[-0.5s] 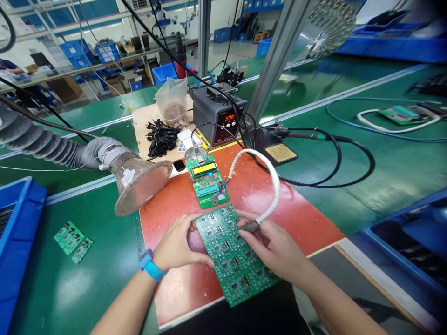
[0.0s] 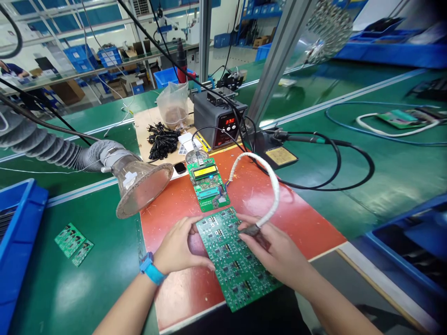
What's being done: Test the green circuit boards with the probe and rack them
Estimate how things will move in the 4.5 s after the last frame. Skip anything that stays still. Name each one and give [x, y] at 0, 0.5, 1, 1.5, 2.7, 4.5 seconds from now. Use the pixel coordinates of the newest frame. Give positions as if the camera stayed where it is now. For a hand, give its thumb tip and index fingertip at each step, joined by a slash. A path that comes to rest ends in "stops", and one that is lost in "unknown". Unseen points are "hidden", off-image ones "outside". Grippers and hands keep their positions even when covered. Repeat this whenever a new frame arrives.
test probe with white-wrapped cable: [252, 230] [253, 230] [255, 231] [257, 232] [278, 253] [274, 258]
left hand: [216, 273]/[204, 217] [216, 274]/[205, 218] [218, 274]/[205, 219] [217, 275]/[205, 219] [218, 276]/[207, 221] [252, 330]/[226, 305]
right hand: [244, 234]/[237, 219] [243, 233]/[236, 221] [245, 235]/[239, 222] [247, 235]/[240, 221] [264, 256]/[255, 238] [263, 261]/[254, 244]

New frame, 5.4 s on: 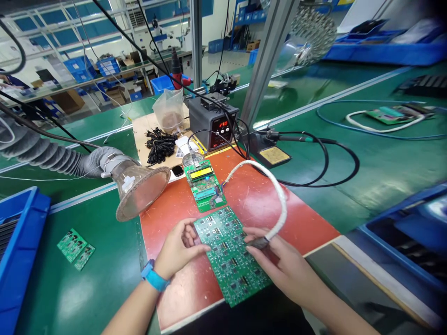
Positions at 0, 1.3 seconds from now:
test probe with white-wrapped cable: [260, 243] [284, 261]
right hand: [251, 246]/[243, 231] [271, 263]/[261, 248]

